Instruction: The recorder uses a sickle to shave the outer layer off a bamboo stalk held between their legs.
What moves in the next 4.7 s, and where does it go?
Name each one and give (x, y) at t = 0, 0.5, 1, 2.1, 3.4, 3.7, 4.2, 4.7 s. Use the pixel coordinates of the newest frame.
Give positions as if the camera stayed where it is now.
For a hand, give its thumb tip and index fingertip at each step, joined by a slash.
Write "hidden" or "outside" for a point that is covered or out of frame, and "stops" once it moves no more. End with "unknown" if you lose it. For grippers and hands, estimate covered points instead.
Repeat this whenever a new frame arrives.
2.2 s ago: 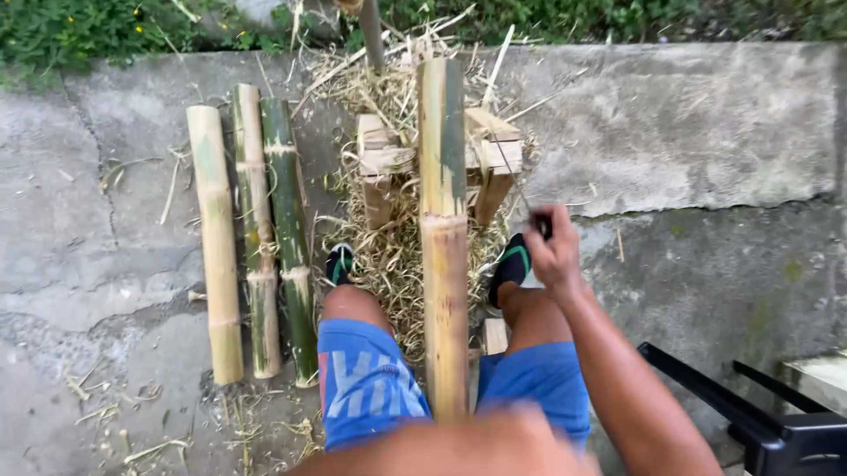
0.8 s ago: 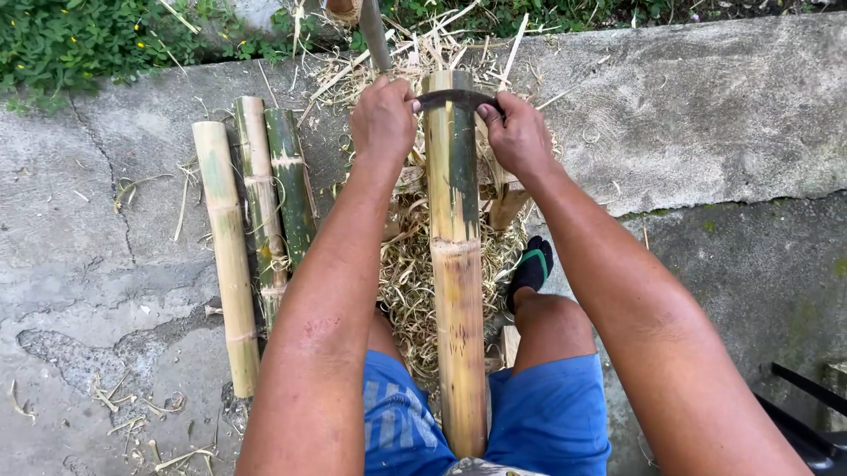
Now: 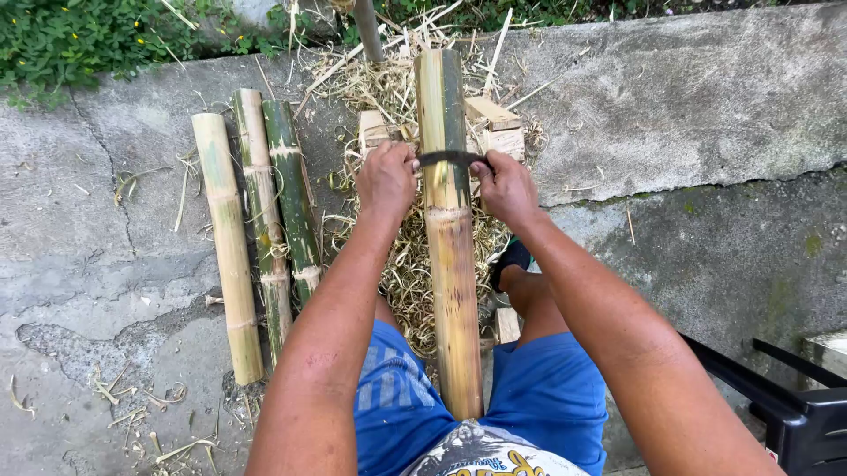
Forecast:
curved sickle with dark handle: (463, 157) (468, 204) (469, 176) (456, 56) (460, 103) (461, 147) (468, 201) (473, 196)
left hand: (411, 161)/(408, 168) (416, 207)/(414, 209) (422, 181)/(419, 183) (412, 54)/(407, 52) (414, 102)/(409, 106) (413, 149)/(413, 152) (419, 203)/(417, 206) (428, 197)/(423, 203)
right hand: (474, 165)/(485, 177) (477, 208)/(490, 214) (479, 181)/(489, 192) (467, 64)/(474, 80) (470, 110)/(486, 123) (471, 153)/(487, 164) (481, 208)/(497, 217) (487, 202)/(496, 211)

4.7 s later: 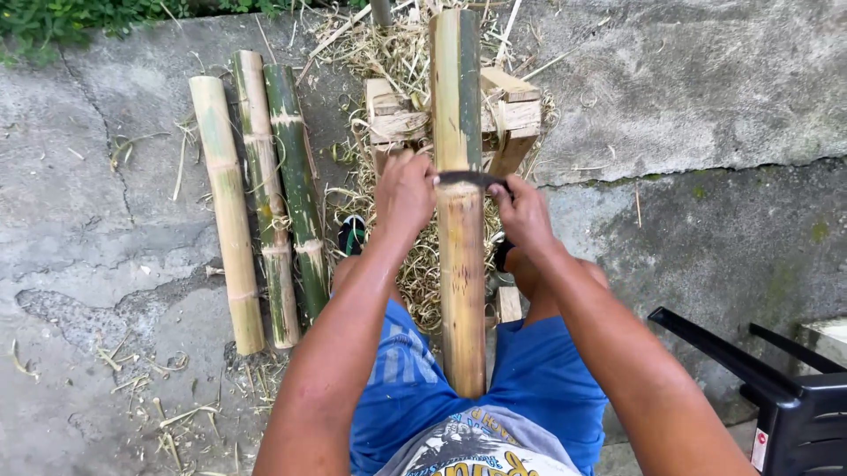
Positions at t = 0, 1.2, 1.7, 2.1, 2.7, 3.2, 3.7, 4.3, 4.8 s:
curved sickle with dark handle: (480, 178) (474, 19) (472, 93) (475, 167) (464, 63) (463, 112) (470, 210) (461, 40) (462, 43)
left hand: (433, 178)/(428, 184) (423, 19)/(415, 21) (421, 93)/(416, 102) (431, 166)/(423, 175) (410, 67)/(409, 74) (408, 113)/(405, 123) (419, 214)/(418, 217) (409, 36)/(406, 34) (411, 41)/(402, 45)
right hand: (494, 186)/(503, 195) (485, 32)/(491, 50) (484, 102)/(495, 118) (489, 177)/(496, 189) (484, 72)/(489, 85) (478, 114)/(487, 130) (485, 212)/(493, 220) (477, 48)/(486, 68) (480, 52)/(484, 71)

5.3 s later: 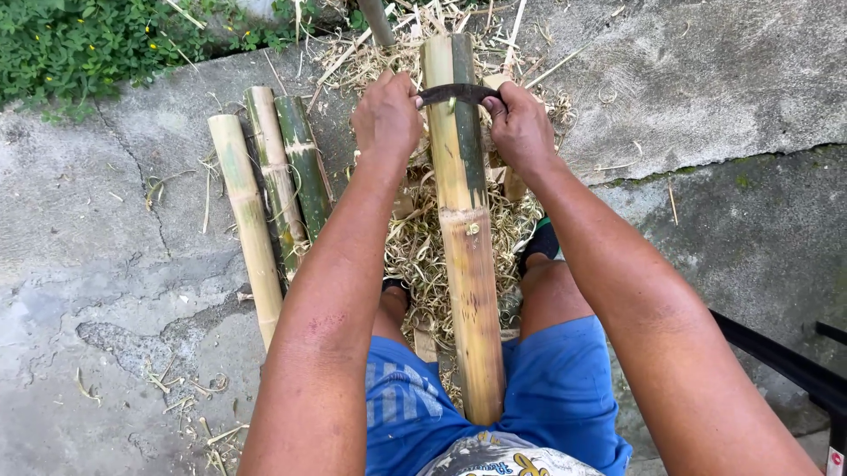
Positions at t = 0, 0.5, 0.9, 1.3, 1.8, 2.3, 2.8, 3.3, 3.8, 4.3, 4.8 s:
curved sickle with dark handle: (471, 93) (478, 146) (480, 177) (485, 230) (480, 249) (478, 216) (483, 252) (470, 271) (585, 265) (583, 240) (573, 241)
left hand: (417, 100)/(410, 107) (422, 153)/(417, 156) (424, 181)/(420, 181) (428, 234)/(425, 232) (423, 258)/(422, 263) (424, 216)/(421, 219) (429, 260)/(426, 263) (421, 274)/(422, 275) (496, 392)/(490, 339) (458, 191)/(406, 171) (495, 264)/(471, 227)
right hand: (487, 96)/(500, 112) (493, 150)/(507, 163) (498, 183)/(510, 192) (501, 235)/(514, 242) (497, 255)/(508, 256) (492, 220)/(508, 226) (500, 255)/(511, 256) (488, 279)/(502, 283) (584, 284)/(568, 295) (581, 261)/(565, 271) (576, 260)/(561, 271)

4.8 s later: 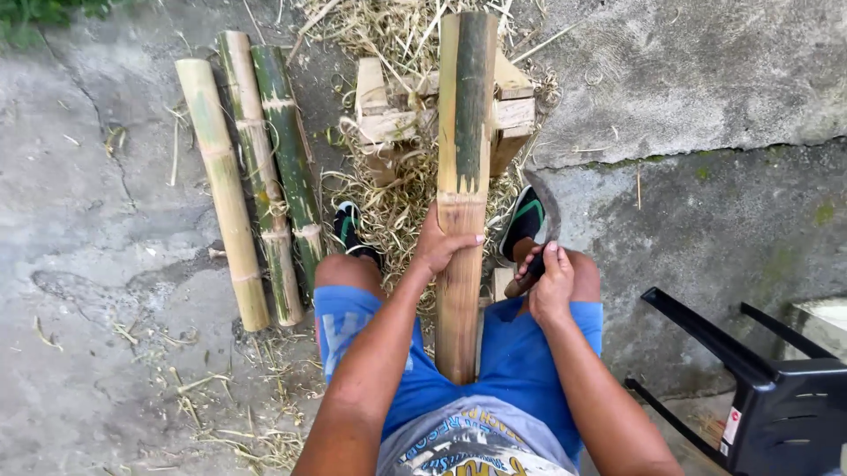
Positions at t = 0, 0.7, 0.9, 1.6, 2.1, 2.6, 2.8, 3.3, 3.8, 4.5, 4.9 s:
curved sickle with dark handle: (553, 225) (552, 235) (536, 194) (480, 42) (477, 65) (481, 168) (480, 203) (477, 200) (462, 45) (461, 118) (461, 219)
thick, partly shaved bamboo stalk: (461, 212) (462, 224) (466, 230) (447, 231) stops
left hand: (480, 239)/(460, 202) (484, 251)/(447, 237) (487, 256)/(436, 225) (438, 35)/(433, 33) (438, 58)/(430, 70) (438, 157)/(435, 165) (442, 196)/(437, 201) (433, 193)/(431, 199) (426, 34)/(421, 48) (419, 109)/(417, 118) (419, 214)/(418, 226)
right hand: (554, 242)/(539, 251) (554, 262)/(542, 269) (547, 219)/(538, 226) (489, 54)/(506, 68) (487, 78)/(501, 94) (490, 178)/(508, 192) (491, 214)/(509, 223) (487, 213)/(503, 219) (478, 61)/(493, 78) (474, 131)/(494, 142) (477, 228)/(491, 235)

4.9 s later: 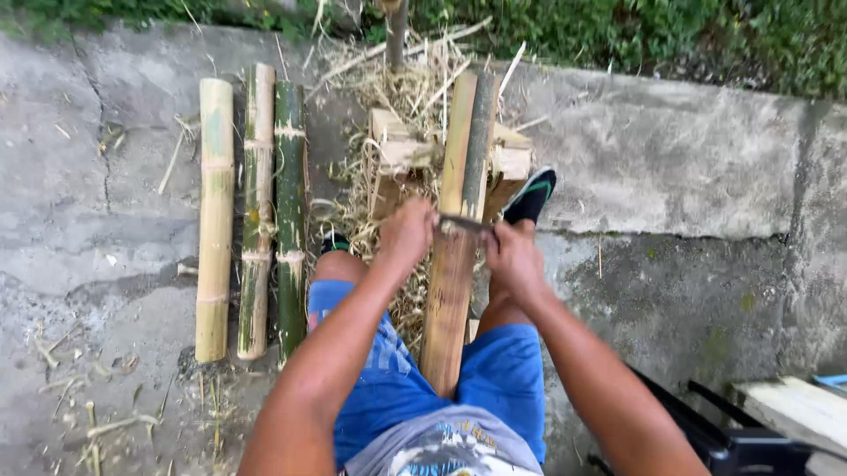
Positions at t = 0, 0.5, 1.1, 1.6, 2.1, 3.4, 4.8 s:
curved sickle with dark handle: (471, 225) (481, 151) (467, 107) (469, 92) (466, 78) (477, 93) (480, 121)
left hand: (431, 219)/(428, 230) (435, 123)/(438, 125) (432, 75)/(436, 80) (431, 67)/(436, 71) (426, 53)/(430, 59) (440, 45)/(444, 52) (444, 76)/(445, 84)
right hand: (487, 231)/(498, 240) (494, 188)/(500, 175) (510, 114)/(505, 108) (512, 96)/(506, 88) (509, 79)/(505, 77) (510, 101)/(507, 95) (509, 134)/(509, 122)

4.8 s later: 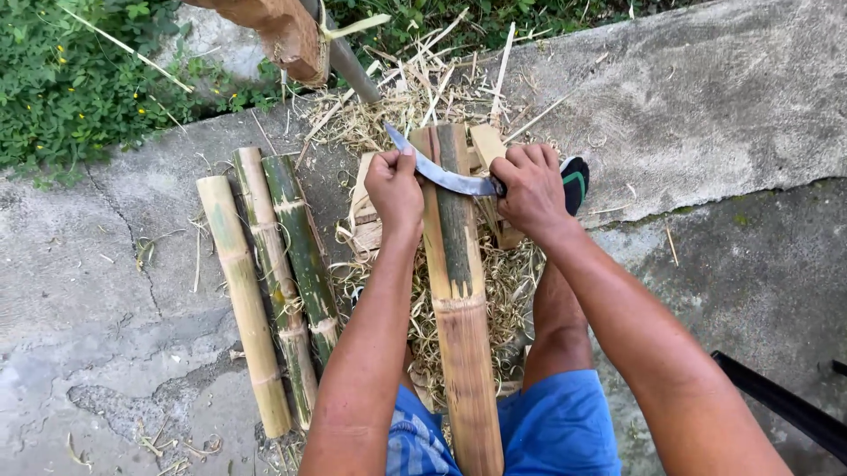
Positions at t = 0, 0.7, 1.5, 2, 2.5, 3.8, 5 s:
curved sickle with dark handle: (463, 184) (466, 195) (460, 186) (457, 148) (455, 133) (463, 185) (461, 142)
left hand: (407, 147)/(411, 155) (413, 159)/(415, 167) (405, 160)/(409, 166) (403, 130)/(405, 132) (398, 115)/(406, 120) (413, 155)/(412, 163) (412, 100)/(413, 109)
right hand: (504, 186)/(499, 175) (505, 198)/(496, 183) (509, 184)/(500, 173) (507, 142)/(502, 139) (507, 121)/(502, 121) (509, 186)/(498, 169) (493, 137)/(489, 145)

